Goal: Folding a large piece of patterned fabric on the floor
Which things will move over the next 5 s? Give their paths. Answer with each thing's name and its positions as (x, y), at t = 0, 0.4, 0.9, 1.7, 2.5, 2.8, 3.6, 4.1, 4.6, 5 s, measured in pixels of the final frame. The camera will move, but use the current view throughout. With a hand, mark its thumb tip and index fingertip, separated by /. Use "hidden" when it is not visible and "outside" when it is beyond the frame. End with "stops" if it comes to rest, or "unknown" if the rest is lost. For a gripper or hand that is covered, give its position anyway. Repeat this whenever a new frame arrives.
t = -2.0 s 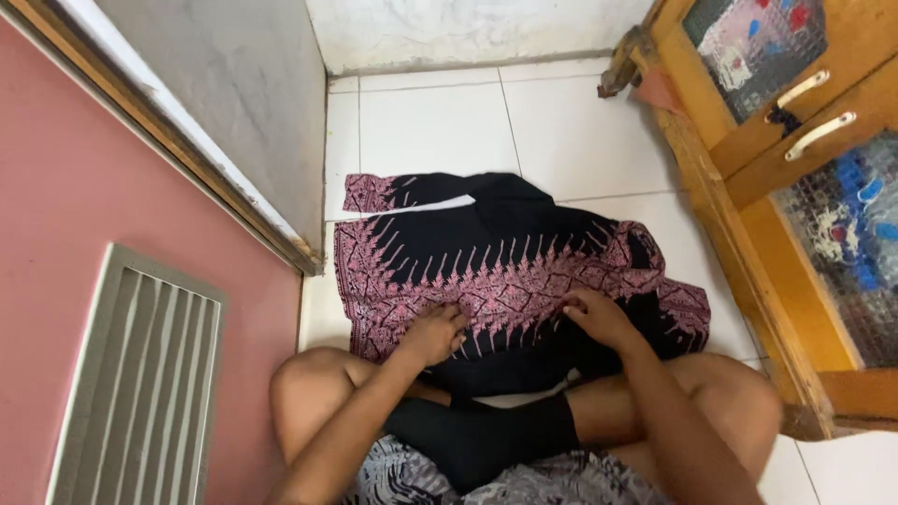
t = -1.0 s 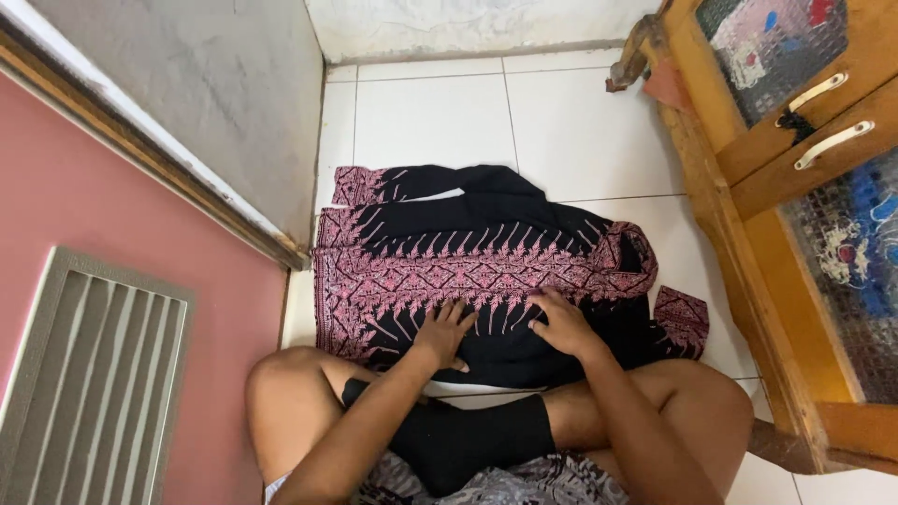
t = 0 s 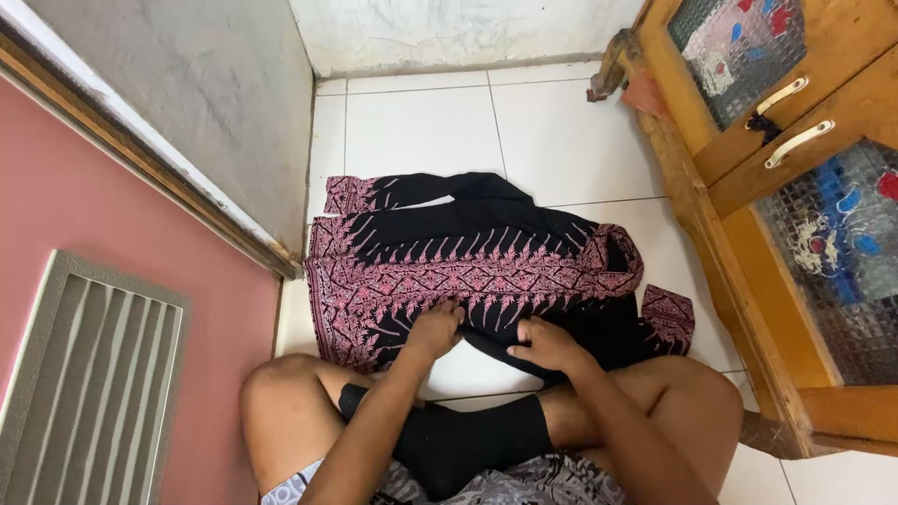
black shirt with pink batik pattern: (480, 278) (479, 276) (473, 267) (468, 293) (469, 310) (483, 316) (466, 314) (488, 326) (499, 307) (499, 309)
left hand: (463, 342)/(461, 321) (449, 318)/(454, 308) (439, 312)/(442, 298) (418, 321)/(421, 305) (430, 328)/(423, 292) (431, 316)/(427, 286) (421, 321)/(425, 311) (436, 318)/(436, 302) (449, 296)/(460, 255) (451, 294)/(458, 259)
right hand: (511, 351)/(520, 339) (519, 338)/(520, 323) (532, 313)/(543, 301) (530, 345)/(528, 314) (522, 355)/(522, 318) (556, 341)/(546, 336) (518, 339)/(488, 306) (550, 341)/(538, 328) (552, 302)/(549, 296) (548, 304)/(545, 296)

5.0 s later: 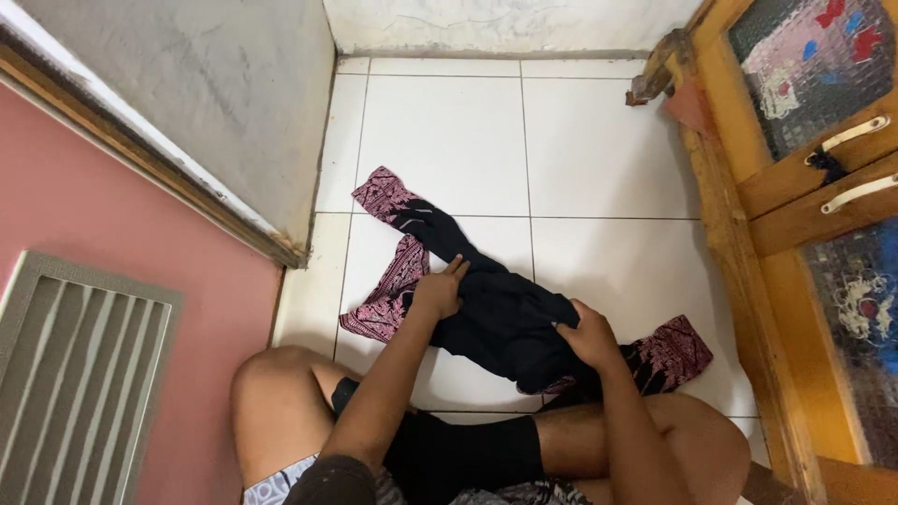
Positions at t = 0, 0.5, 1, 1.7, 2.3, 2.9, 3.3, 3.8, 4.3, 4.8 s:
black shirt with pink batik pattern: (505, 323) (511, 344) (503, 348) (496, 256) (499, 243) (503, 233) (509, 248) (521, 261) (525, 263) (518, 268)
left hand: (457, 300)/(468, 263) (460, 334)/(459, 321) (438, 316)/(444, 296) (448, 223)/(436, 183) (424, 275)/(397, 259) (446, 293)/(448, 250) (450, 302)/(456, 295) (487, 342)/(492, 335) (433, 320)/(427, 293) (404, 294)/(403, 270)
right hand: (558, 327)/(554, 317) (557, 334)/(556, 325) (563, 349)/(555, 329) (577, 283)/(625, 256) (506, 332)/(499, 306) (555, 295)/(555, 278) (498, 332)/(490, 310) (511, 324)/(510, 299) (546, 318)/(538, 301) (619, 305)/(623, 303)

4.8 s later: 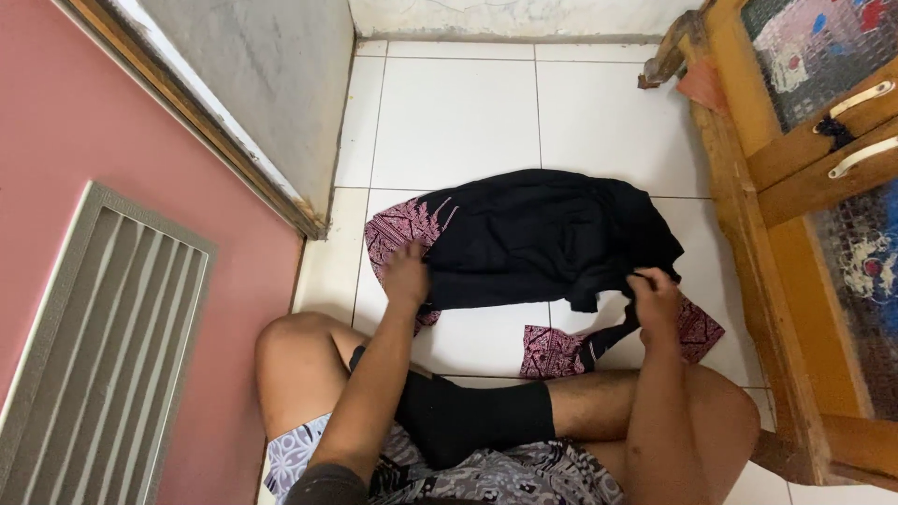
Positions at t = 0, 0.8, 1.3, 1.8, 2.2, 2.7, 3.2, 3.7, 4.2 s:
black shirt with pink batik pattern: (530, 238) (511, 250) (506, 252) (500, 248) (500, 248) (500, 248) (500, 248) (496, 253) (487, 247)
left hand: (419, 264)/(418, 241) (449, 269)/(452, 252) (484, 286)/(487, 273) (490, 288)/(502, 274) (489, 289)/(502, 276) (457, 294)/(461, 280) (462, 289)/(466, 271) (434, 309)/(422, 259) (444, 286)/(439, 231)
right hand: (628, 273)/(632, 272) (579, 291)/(583, 278) (526, 316)/(532, 316) (549, 306)/(544, 294) (542, 276)/(537, 261) (519, 315)/(528, 299) (595, 258)/(590, 237) (537, 299)/(524, 293) (548, 280)/(545, 281)

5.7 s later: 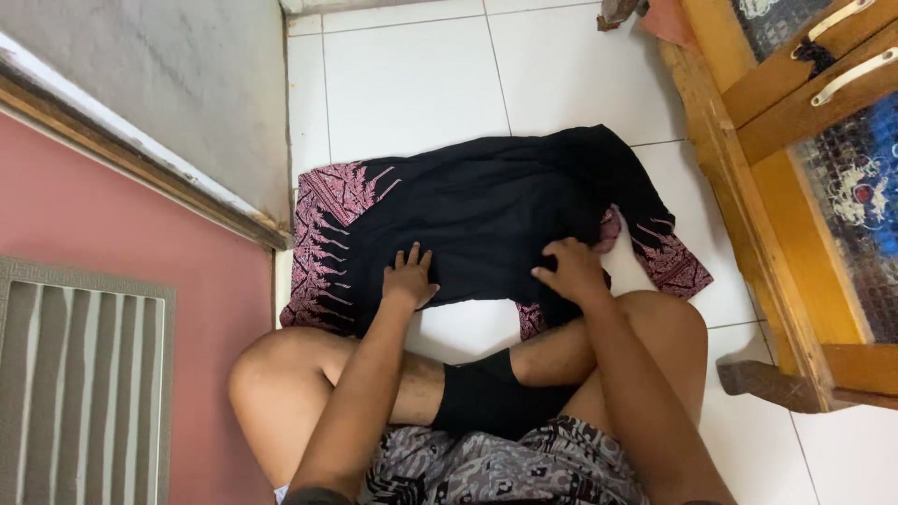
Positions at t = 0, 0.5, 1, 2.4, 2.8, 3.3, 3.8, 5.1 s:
black shirt with pink batik pattern: (470, 222) (468, 220) (472, 216) (469, 232) (468, 230) (469, 245) (463, 235) (458, 229)
left hand: (436, 287)/(428, 253) (440, 300)/(442, 267) (401, 295)/(401, 261) (452, 311)/(445, 295) (447, 311)/(439, 269) (444, 287)/(440, 261) (447, 253)/(441, 223) (450, 268)/(441, 231)
right hand: (537, 270)/(544, 252) (569, 256)/(557, 228) (546, 306)/(574, 253) (609, 281)/(604, 279) (549, 280)/(555, 254) (601, 227)/(607, 216) (616, 220)/(617, 212) (581, 229)/(591, 215)

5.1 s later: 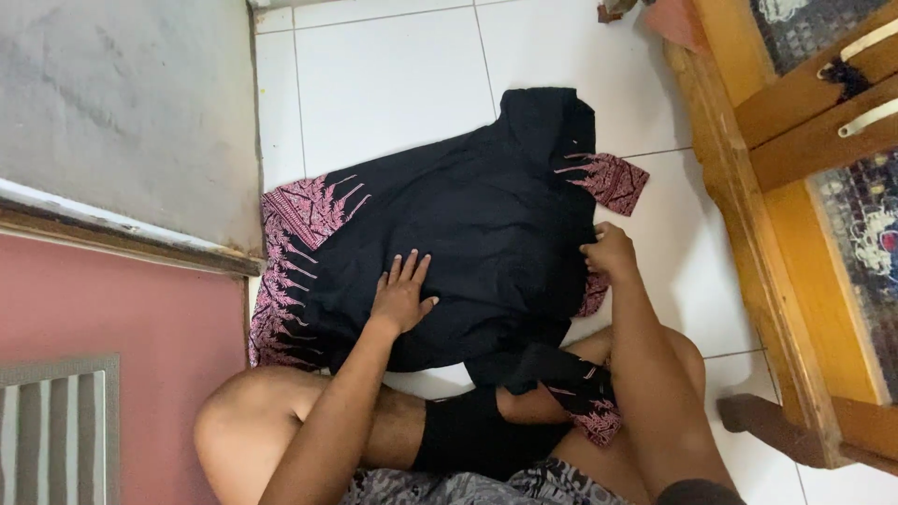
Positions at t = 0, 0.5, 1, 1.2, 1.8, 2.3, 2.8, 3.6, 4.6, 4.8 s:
black shirt with pink batik pattern: (446, 250) (450, 241) (451, 241) (450, 241) (456, 242) (456, 242) (450, 247) (464, 242) (457, 233) (458, 232)
left hand: (435, 299)/(426, 257) (434, 294)/(422, 252) (435, 295)/(419, 253) (435, 295)/(418, 252) (432, 295)/(411, 250) (432, 298)/(412, 252) (448, 308)/(444, 270) (436, 320)/(428, 290) (442, 343)/(430, 283) (440, 344)/(428, 283)
right hand: (579, 249)/(590, 232) (622, 232)/(642, 222) (617, 239)/(624, 233) (615, 238)/(617, 236) (653, 214)/(656, 218) (634, 237)/(666, 217) (516, 352)/(531, 316) (592, 315)/(605, 334) (564, 294)/(583, 274) (551, 339)/(560, 307)

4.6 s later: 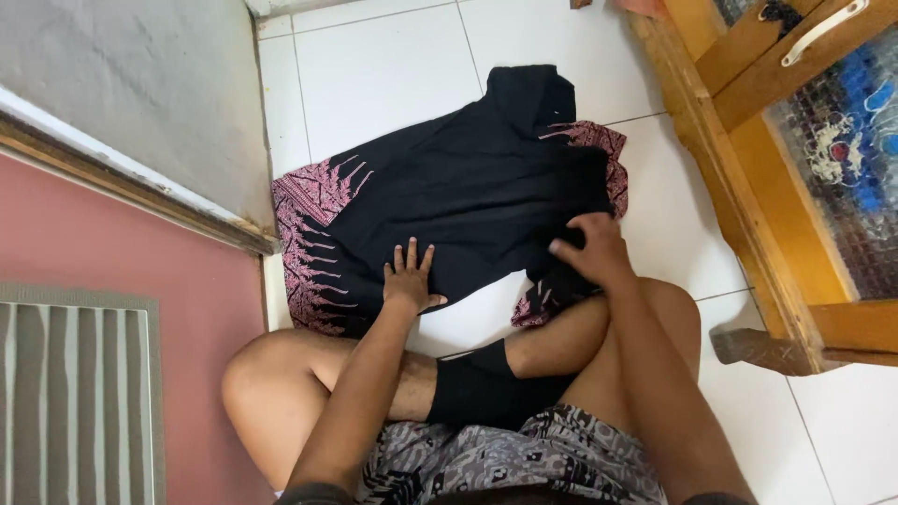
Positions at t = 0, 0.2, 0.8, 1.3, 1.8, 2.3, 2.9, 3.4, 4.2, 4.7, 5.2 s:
black shirt with pink batik pattern: (452, 203) (452, 203) (457, 209) (456, 213) (449, 206) (449, 206) (449, 206) (449, 206) (464, 204) (465, 213) (459, 221)
left hand: (444, 302)/(429, 248) (442, 303)/(427, 249) (430, 312)/(413, 255) (439, 304)/(421, 254) (429, 270)/(421, 234) (438, 242)/(427, 217) (440, 312)/(433, 281) (467, 314)/(470, 295) (482, 282)/(483, 268) (478, 301)/(478, 285) (446, 298)/(444, 287)
right hand: (554, 243)/(570, 226) (546, 289)/(552, 260) (563, 289)/(559, 288) (566, 273)/(559, 240) (529, 248)/(525, 224) (485, 229)/(478, 218) (534, 284)/(526, 246) (596, 266)/(595, 249) (608, 230)/(616, 222) (621, 240)/(629, 222) (521, 289)/(515, 274)

